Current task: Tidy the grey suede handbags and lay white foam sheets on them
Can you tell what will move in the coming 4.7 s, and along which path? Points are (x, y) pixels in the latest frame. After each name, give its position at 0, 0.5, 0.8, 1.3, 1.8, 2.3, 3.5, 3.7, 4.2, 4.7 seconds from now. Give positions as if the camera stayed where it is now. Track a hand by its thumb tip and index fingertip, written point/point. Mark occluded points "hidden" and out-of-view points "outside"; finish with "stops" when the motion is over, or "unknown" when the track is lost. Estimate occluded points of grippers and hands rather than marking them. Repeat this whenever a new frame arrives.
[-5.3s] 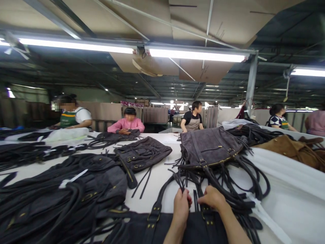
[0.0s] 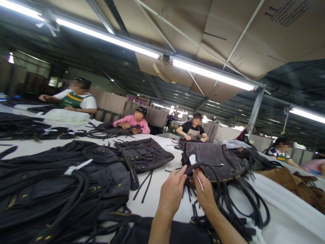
dark grey suede handbag: (183, 232) (181, 235) (188, 234) (196, 233) (193, 233) (196, 235) (196, 233) (196, 233) (196, 234) (194, 235)
white handle tie strip: (194, 165) (195, 165) (196, 165) (200, 168) (198, 169) (198, 166) (205, 175) (204, 176) (203, 178) (201, 179)
left hand: (184, 175)/(186, 166) (184, 175)/(187, 167) (193, 172)/(196, 168) (206, 176)/(204, 168) (198, 172)/(201, 166) (200, 174)/(202, 164) (200, 175)/(205, 166) (199, 175)/(205, 172) (195, 177)/(202, 178) (195, 178)/(204, 178)
right hand: (194, 174)/(191, 167) (200, 185)/(194, 170) (205, 191)/(194, 174) (211, 201)/(198, 189) (204, 190)/(202, 196) (210, 179)/(204, 182) (204, 170)/(205, 165) (205, 169)/(205, 164) (204, 174)/(203, 168) (205, 170)/(202, 171)

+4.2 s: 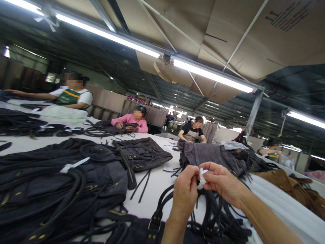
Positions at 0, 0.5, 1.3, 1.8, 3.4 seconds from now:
dark grey suede handbag: (193, 235) (191, 236) (188, 241) outside hidden
white handle tie strip: (202, 178) (200, 180) (206, 165) (187, 176) (187, 176)
left hand: (193, 177)/(200, 178) (193, 178)/(202, 179) (192, 178)/(197, 179) (180, 191)/(184, 193) unknown
right hand: (203, 175)/(201, 169) (204, 171)/(200, 171) (209, 150)/(210, 154) (196, 176)/(194, 177) outside

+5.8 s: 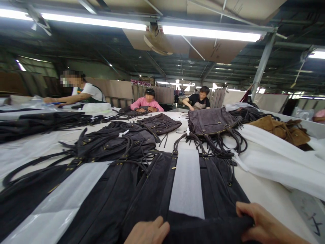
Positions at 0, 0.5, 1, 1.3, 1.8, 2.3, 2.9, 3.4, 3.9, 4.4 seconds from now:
dark grey suede handbag: (190, 203) (191, 203) (191, 198) (192, 188) (188, 187) (187, 187) (188, 185) (187, 181) (186, 180) (183, 185)
right hand: (249, 239)/(248, 226) (228, 231)/(230, 224) (207, 221)/(213, 222) (207, 191)/(209, 194) (200, 193)/(204, 193) (197, 191)/(201, 192) (235, 201)/(234, 191) (234, 198)/(231, 187) (237, 199)/(229, 190) (231, 208)/(219, 197)

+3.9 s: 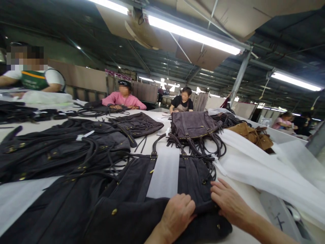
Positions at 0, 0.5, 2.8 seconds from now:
dark grey suede handbag: (165, 197) (161, 205) (164, 215)
left hand: (193, 217)/(191, 211) (182, 225)/(185, 223) outside
right hand: (219, 214)/(212, 204) (214, 226)/(202, 215) outside/(159, 238)

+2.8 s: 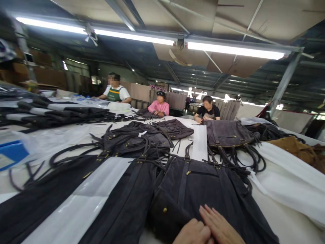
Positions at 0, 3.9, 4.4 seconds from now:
dark grey suede handbag: (203, 200) (203, 191) (209, 201)
white foam sheet: (200, 142) (203, 182) (207, 196)
right hand: (207, 241)/(201, 215) (219, 217)/(209, 203) outside/(218, 230)

